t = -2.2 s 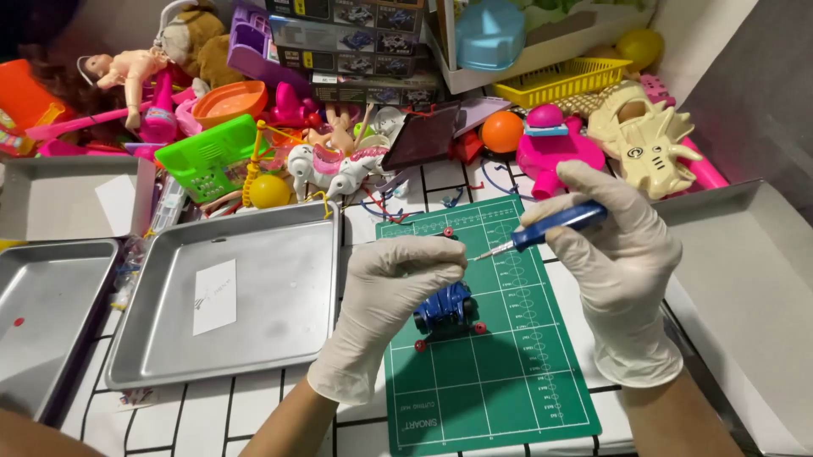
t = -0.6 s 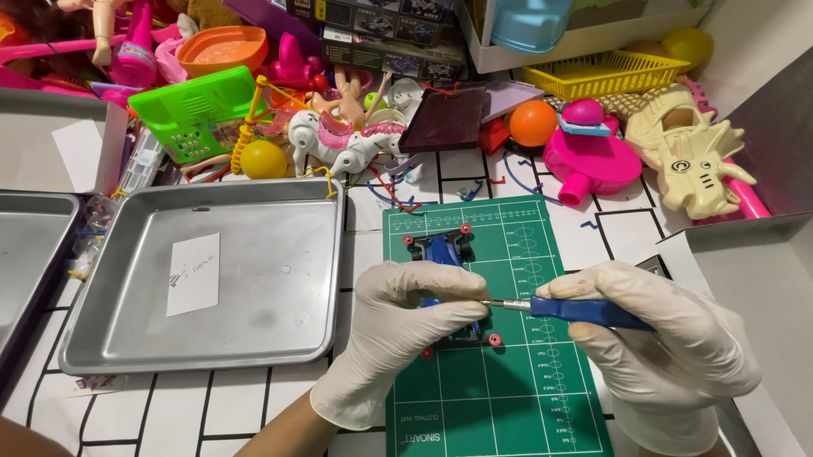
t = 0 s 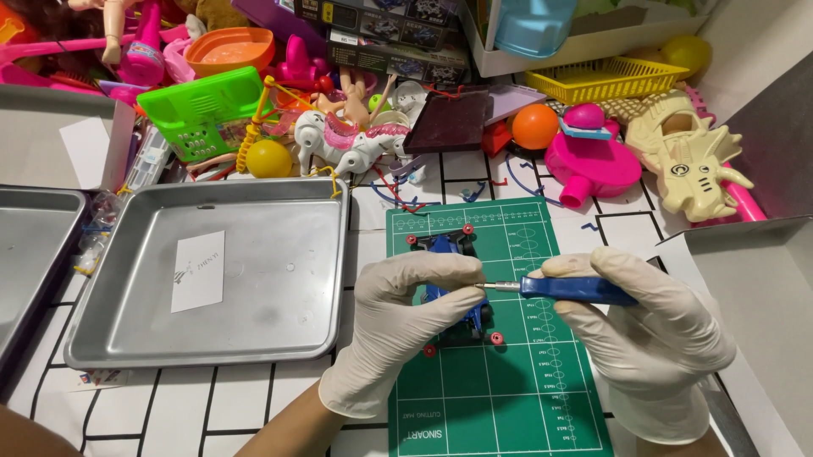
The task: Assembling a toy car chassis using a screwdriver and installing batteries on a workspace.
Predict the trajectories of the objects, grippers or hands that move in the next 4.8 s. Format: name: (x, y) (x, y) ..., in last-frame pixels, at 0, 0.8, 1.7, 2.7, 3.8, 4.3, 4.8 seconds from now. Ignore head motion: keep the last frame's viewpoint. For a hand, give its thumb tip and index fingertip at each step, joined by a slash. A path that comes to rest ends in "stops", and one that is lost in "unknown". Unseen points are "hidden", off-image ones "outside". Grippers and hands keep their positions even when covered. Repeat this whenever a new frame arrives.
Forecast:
blue-handled screwdriver: (563, 288) (567, 282) (561, 279) (546, 309) (525, 322) stops
tiny metal screw: (481, 286) (485, 286) (481, 289) (498, 331) (488, 332) stops
left hand: (483, 294)/(475, 270) (485, 297)/(472, 271) (483, 288)/(477, 273) (481, 369)/(484, 326) (491, 358)/(491, 324) (492, 355)/(492, 325) (486, 358)/(488, 324)
right hand: (554, 305)/(590, 255) (560, 294)/(606, 239) (553, 284)/(601, 227) (544, 325)/(549, 285) (528, 336)/(532, 307) (525, 340)/(529, 310) (524, 338)/(525, 309)

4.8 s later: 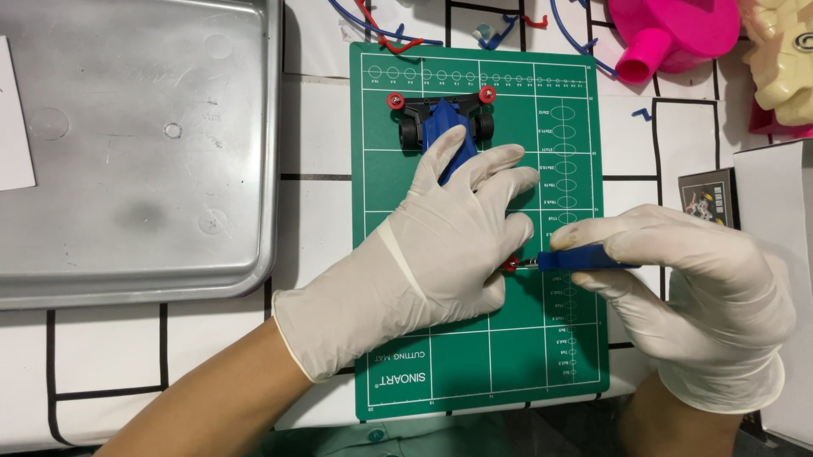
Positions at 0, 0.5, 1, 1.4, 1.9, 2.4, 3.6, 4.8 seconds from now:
blue-handled screwdriver: (578, 259) (577, 259) (576, 263) (561, 269) (558, 275) (557, 275) (542, 260) (602, 274)
tiny metal screw: (514, 264) hidden hidden hidden hidden hidden (521, 302) hidden
left hand: (492, 284)/(502, 241) (509, 271)/(506, 262) (508, 271)/(513, 252) (501, 269)/(508, 260) (497, 267)/(509, 258) (499, 269)/(511, 253) (502, 270)/(507, 239) (499, 260)/(495, 268)
right hand: (571, 276)/(595, 242) (572, 280)/(600, 244) (577, 259)/(588, 226) (559, 272)/(570, 250) (570, 294)/(565, 282) (590, 296)/(581, 279) (545, 272)/(549, 264) (537, 297)/(538, 262)

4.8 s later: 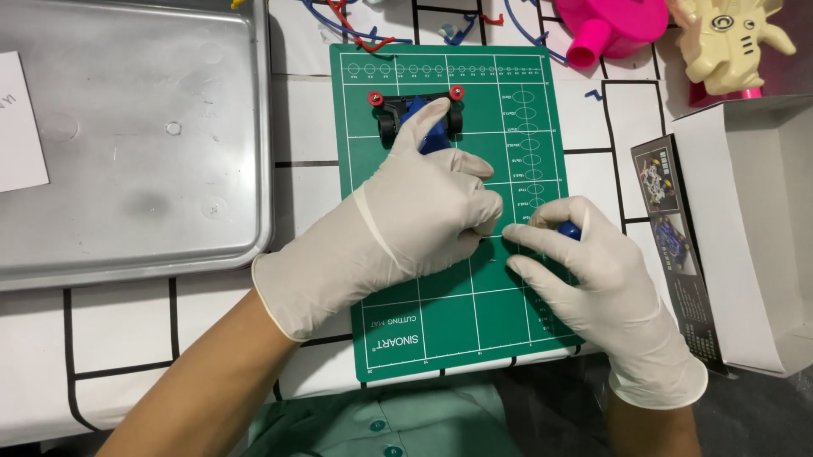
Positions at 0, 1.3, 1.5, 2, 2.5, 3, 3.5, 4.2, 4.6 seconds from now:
blue-handled screwdriver: (565, 231) (540, 230) (541, 231) (540, 230) (553, 233) (540, 243) (574, 228) (649, 194) (685, 161)
left hand: (475, 229)/(472, 234) (477, 220)/(491, 222) (477, 219)/(482, 234) (485, 245)/(483, 240) (482, 236)/(479, 242) (480, 232)/(481, 237) (547, 234)/(541, 247) (532, 214)/(545, 213) (542, 217)/(562, 162)
right hand: (512, 259)/(509, 227) (489, 242)/(493, 224) (491, 246)/(496, 226) (493, 244)/(497, 231) (503, 249)/(502, 227) (496, 257)/(497, 246) (554, 228)/(552, 220) (652, 201)/(679, 127) (723, 170)/(748, 119)

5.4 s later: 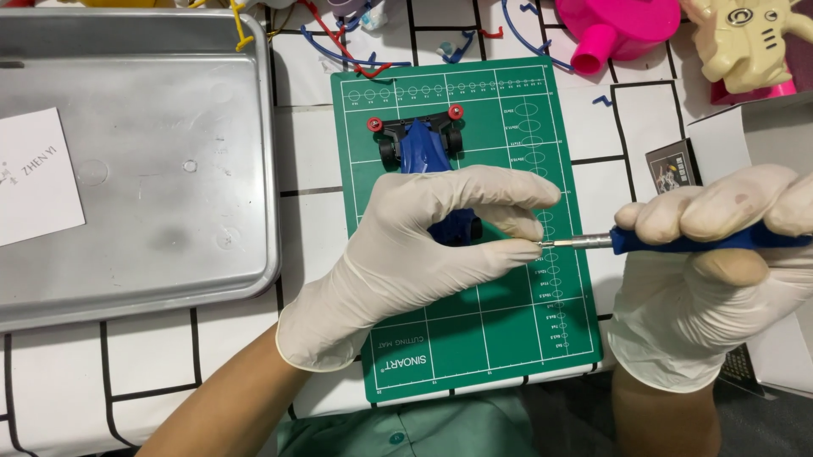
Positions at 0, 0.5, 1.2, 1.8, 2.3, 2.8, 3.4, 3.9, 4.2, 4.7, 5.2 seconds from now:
blue-handled screwdriver: (686, 239) (666, 220) (666, 224) (667, 232) (685, 215) (560, 248) (542, 247) (534, 254) (531, 263) (535, 262) (559, 269)
tiny metal screw: (545, 244) (529, 221) (530, 226) (530, 230) (538, 222) (491, 262) (482, 258) (480, 260) (477, 260) (477, 260) hidden
left hand: (541, 255)/(548, 196) (527, 228)/(529, 181) (530, 211)/(535, 193) (533, 211)/(544, 192) (515, 245)/(528, 185) (470, 281)/(477, 247) (479, 290)/(492, 239) (480, 286)/(488, 241) (481, 287)/(480, 246) (472, 289)/(482, 241) (482, 256)/(470, 255)
right hand: (743, 268)/(772, 208) (652, 215)/(753, 158) (565, 192)/(621, 194) (566, 205)/(803, 173) (600, 197)/outside (527, 250)/(590, 207) (518, 252)/(563, 214) (511, 263)/(541, 219) (509, 260)/(536, 230) (514, 260)/(544, 226) (530, 276)/(559, 229)

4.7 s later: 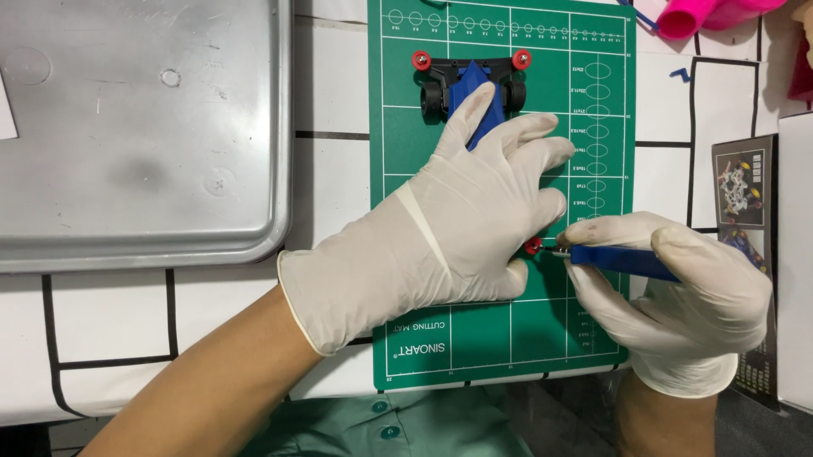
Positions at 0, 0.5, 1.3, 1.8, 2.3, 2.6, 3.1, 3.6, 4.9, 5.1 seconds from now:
blue-handled screwdriver: (614, 259) (636, 269) (645, 265) (637, 261) (632, 261) (615, 261) (605, 258) (609, 266) (604, 262) (598, 276)
left hand: (509, 273)/(530, 221) (536, 241)/(523, 238) (542, 248)/(532, 238) (534, 242)/(530, 227) (525, 260)/(534, 219) (512, 239)/(511, 223) (513, 245)/(515, 220) (513, 247)/(517, 218) (514, 241)/(516, 218) (517, 240)/(521, 220)
right hand: (571, 249)/(656, 221) (585, 269)/(663, 225) (590, 251)/(723, 231) (598, 267)/(697, 232) (605, 274)/(708, 228) (592, 262)/(667, 227) (582, 249)/(647, 229) (612, 280)/(612, 224) (659, 299)/(662, 237) (606, 290)/(643, 270)

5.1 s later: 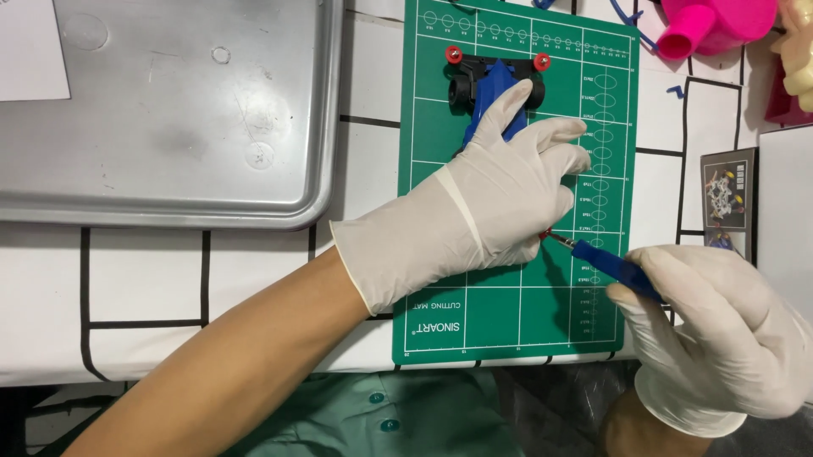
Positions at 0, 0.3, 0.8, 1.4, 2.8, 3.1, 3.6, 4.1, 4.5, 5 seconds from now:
blue-handled screwdriver: (608, 263) (597, 255) (613, 251) (572, 248) (577, 243) (598, 247) (653, 239) (591, 209) (596, 205) hidden
left hand: (529, 233)/(534, 214) (531, 234)/(534, 212) (527, 242)/(536, 209) (528, 243)/(533, 212) (526, 243)/(542, 208) (530, 250)/(534, 214) (540, 241)/(534, 227) (615, 133)/(603, 113) outside outside
right hand: (615, 277)/(651, 256) (606, 255)/(621, 246) (606, 246)/(578, 228) (588, 251)/(581, 234) (589, 256)/(585, 234) (599, 249)/(598, 233) (627, 229)/(630, 215) (582, 211)/(593, 194) (520, 210)/(582, 100) (454, 204)/(541, 71)

